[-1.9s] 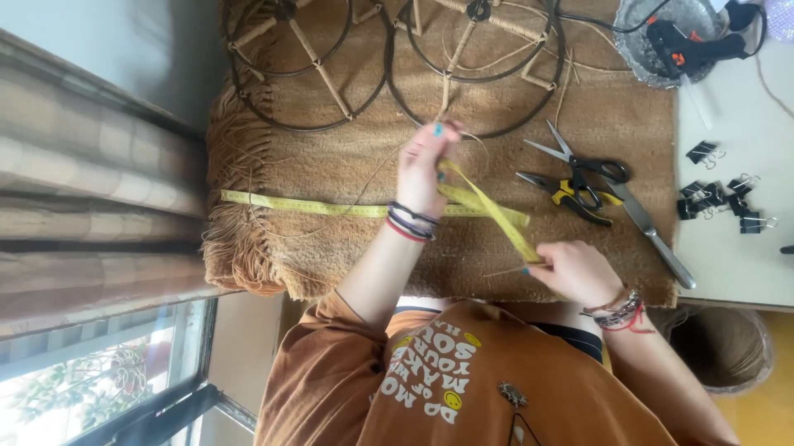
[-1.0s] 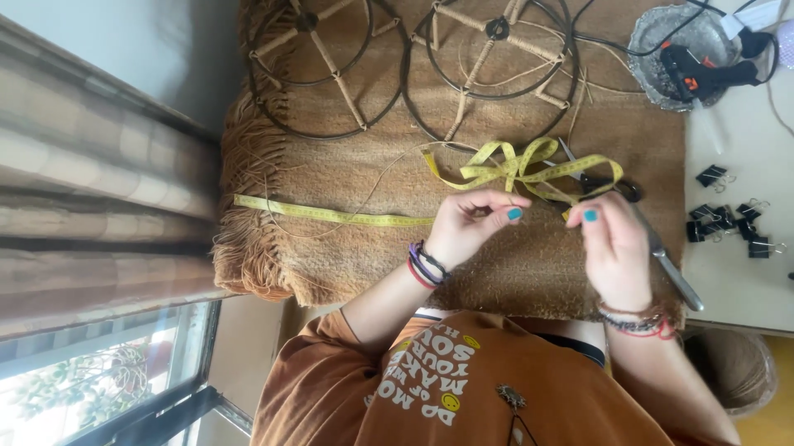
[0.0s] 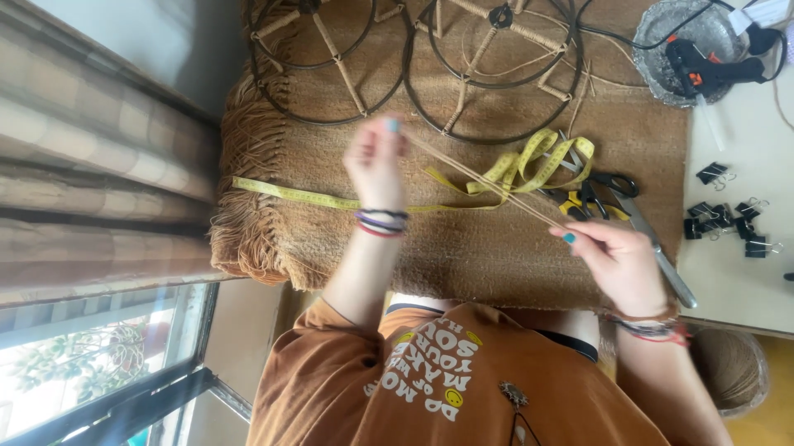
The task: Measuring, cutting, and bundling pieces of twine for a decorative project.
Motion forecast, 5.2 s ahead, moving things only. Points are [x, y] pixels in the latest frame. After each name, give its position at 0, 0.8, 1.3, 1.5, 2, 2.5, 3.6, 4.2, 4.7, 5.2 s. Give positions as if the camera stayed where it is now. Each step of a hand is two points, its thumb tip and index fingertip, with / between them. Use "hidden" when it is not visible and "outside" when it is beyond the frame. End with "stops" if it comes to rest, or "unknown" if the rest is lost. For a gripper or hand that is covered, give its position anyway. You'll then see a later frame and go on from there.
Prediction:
black-handled scissors: [595, 178] [595, 178] [595, 178] [595, 178] [595, 178] [598, 183] [559, 225] [553, 238] [618, 200] [629, 181]
bundle of twine strands: [478, 180] [496, 210] [524, 246] [514, 232] [531, 234] [497, 213] [493, 213] [499, 227] [507, 231] [514, 223]
left hand: [390, 122]/[400, 123] [440, 189]/[447, 194] [534, 255]/[530, 254] [493, 237]/[484, 245] [539, 245]/[535, 238] [528, 213]/[521, 229] [516, 219]/[511, 222] [512, 244]/[505, 268] [514, 235]/[511, 263] [521, 229]/[524, 256]
right hand: [571, 239]/[558, 227] [620, 245]/[608, 245] [559, 243]/[553, 247] [584, 236]/[579, 236] [560, 237]/[561, 244] [600, 211]/[612, 174] [541, 262]/[541, 233] [554, 269]/[533, 275] [594, 245]/[598, 216] [601, 215]/[604, 196]

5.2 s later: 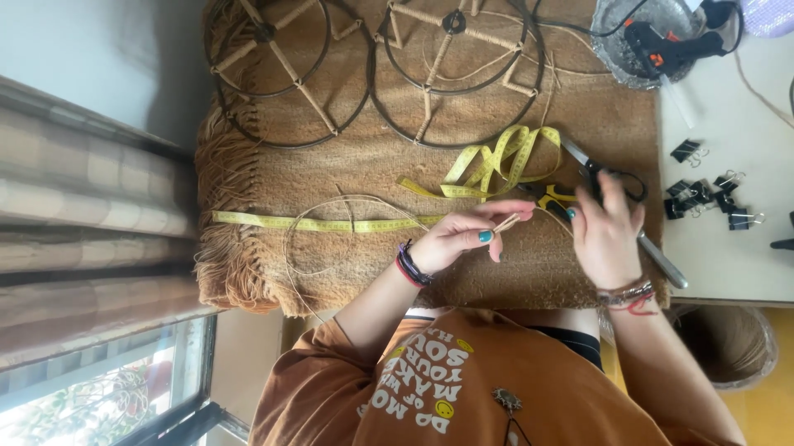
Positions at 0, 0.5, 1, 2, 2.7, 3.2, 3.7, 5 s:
black-handled scissors: [598, 173] [594, 174] [594, 174] [594, 174] [594, 174] [597, 173] [612, 195] [533, 250]
bundle of twine strands: [486, 230] [502, 197] [491, 195] [486, 207] [497, 221] [474, 216] [461, 197] [484, 255]
left hand: [493, 236]/[500, 262] [502, 197]/[526, 193] [483, 174]/[509, 189] [455, 200]/[459, 199] [485, 221]/[486, 227] [473, 217]/[473, 233] [457, 201]/[457, 223] [481, 253]/[470, 272]
right hand: [578, 208]/[578, 189] [522, 232]/[515, 238] [508, 219]/[499, 221] [572, 220]/[562, 218] [556, 220]/[555, 229] [613, 191]/[613, 166] [636, 204]/[633, 206] [536, 278]/[514, 274]

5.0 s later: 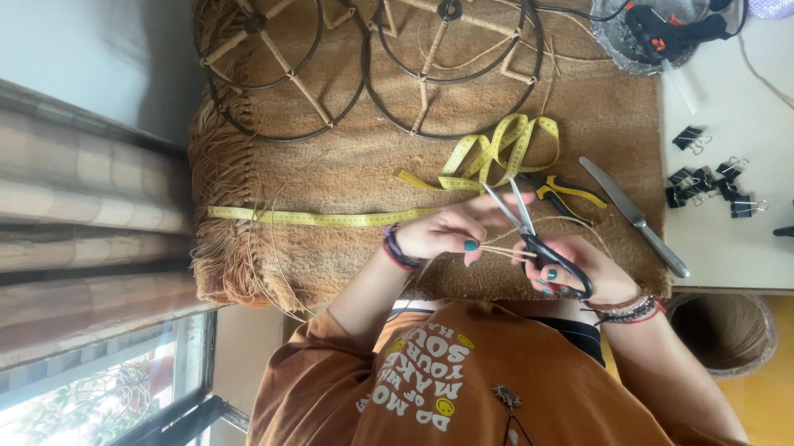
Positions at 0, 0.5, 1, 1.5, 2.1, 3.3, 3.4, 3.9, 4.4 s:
black-handled scissors: [533, 242] [605, 164] [599, 178] stops
bundle of twine strands: [484, 248] [488, 227] [473, 161] [506, 177] [473, 170] [474, 218] [478, 224] [530, 261] [546, 273]
left hand: [480, 246]/[470, 265] [476, 227]/[475, 253] [471, 173]/[491, 180] [503, 183]/[526, 189] [457, 149]/[479, 162] [455, 211]/[449, 221] [469, 217]/[462, 228] [527, 259]/[517, 258] [550, 291]/[588, 246]
right hand: [537, 270]/[515, 266] [607, 187]/[627, 164] [558, 210]/[544, 224] [512, 214]/[508, 231] [500, 206]/[497, 223] [569, 259]/[559, 268] [572, 278]/[565, 287] [622, 314]/[612, 314] [594, 325]/[589, 318]

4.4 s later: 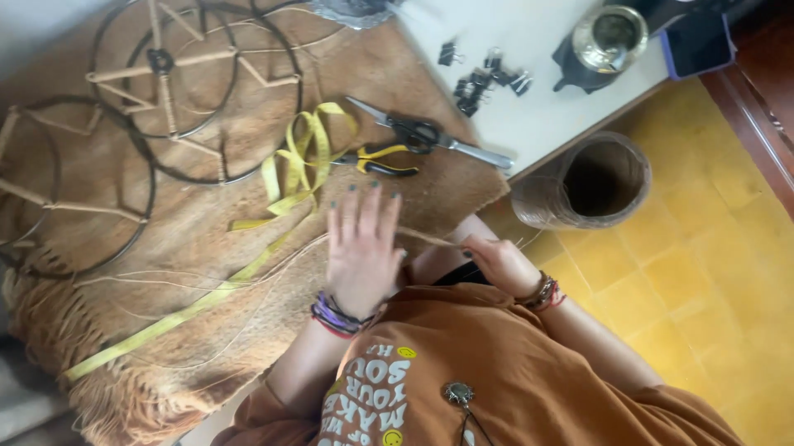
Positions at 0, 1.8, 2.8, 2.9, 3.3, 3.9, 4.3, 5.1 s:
black-handled scissors: [402, 126] [402, 126] [402, 126] [402, 126] [402, 126] [402, 126] [384, 132] [420, 129]
bundle of twine strands: [409, 233] [425, 273] [485, 240] [478, 242] [427, 256] [304, 251] [289, 226] [264, 231]
large twine spool in plastic wrap: [589, 181] [589, 181] [576, 219] [579, 223] [544, 230] stops
left hand: [402, 252]/[398, 198] [488, 263]/[489, 271] [546, 230]/[537, 242] [544, 231]/[534, 244] [511, 239]/[503, 262] [279, 258]/[280, 251] [301, 227]/[303, 227] [267, 230]/[274, 231]
right hand: [470, 253]/[464, 248] [516, 257]/[507, 252] [543, 253]/[547, 244] [545, 250]/[547, 242] [529, 253]/[517, 236] [382, 219]/[378, 219] [386, 155]/[377, 135] [427, 149]/[426, 129]

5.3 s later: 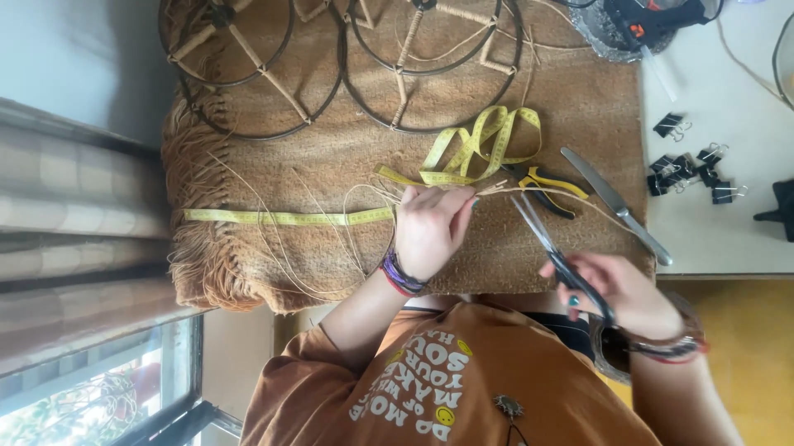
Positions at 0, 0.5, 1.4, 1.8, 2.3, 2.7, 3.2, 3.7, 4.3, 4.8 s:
black-handled scissors: [558, 260] [530, 241] [557, 147] [560, 155] [560, 155] [560, 155] [560, 155] [560, 155] [560, 155] [567, 153]
bundle of twine strands: [459, 196] [488, 224] [444, 214] [445, 163] [454, 163] [405, 182] [469, 228] [456, 222] [482, 224] [462, 195]
left hand: [471, 196]/[472, 195] [493, 231]/[496, 241] [437, 217]/[444, 239] [444, 159]/[465, 160] [447, 152]/[468, 162] [268, 116]/[291, 123] [482, 238]/[475, 192] [420, 218]/[434, 169] [469, 235]/[474, 211] [464, 198]/[461, 210]
right hand: [565, 294]/[547, 273] [527, 270]/[522, 274] [573, 160]/[562, 144] [485, 199]/[477, 211] [469, 199]/[471, 195] [535, 221]/[537, 237] [494, 219]/[489, 220] [498, 218]/[481, 210] [514, 224]/[501, 220] [586, 181]/[592, 143]

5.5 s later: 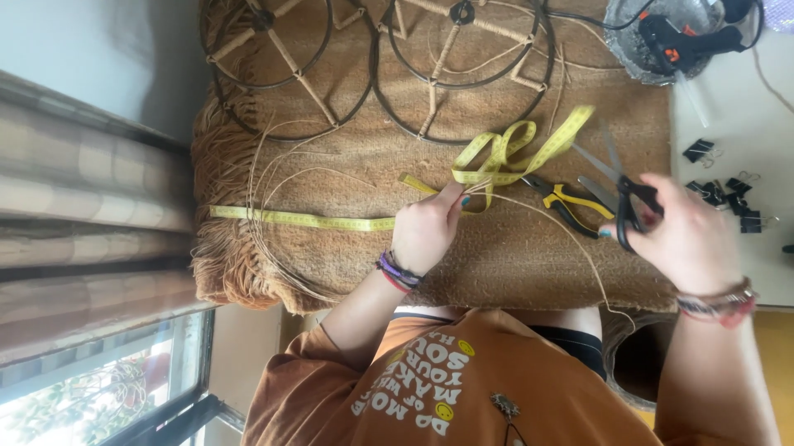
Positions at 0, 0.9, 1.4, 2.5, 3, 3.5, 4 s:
black-handled scissors: [624, 188] [533, 235] [546, 238] [619, 194] stops
bundle of twine strands: [459, 195] [495, 225] [489, 235] [501, 200] [476, 205] [445, 217] [506, 257]
left hand: [461, 199]/[460, 197] [497, 227]/[493, 237] [486, 241]/[481, 268] [500, 190]/[521, 203] [443, 138]/[468, 148] [325, 139]/[346, 144] [518, 261]/[517, 236]
right hand: [617, 223]/[639, 183] [522, 264]/[520, 260] [538, 268]/[537, 259] [511, 223]/[506, 234] [497, 220]/[483, 229] [566, 256]/[560, 263] [536, 257]/[538, 266]

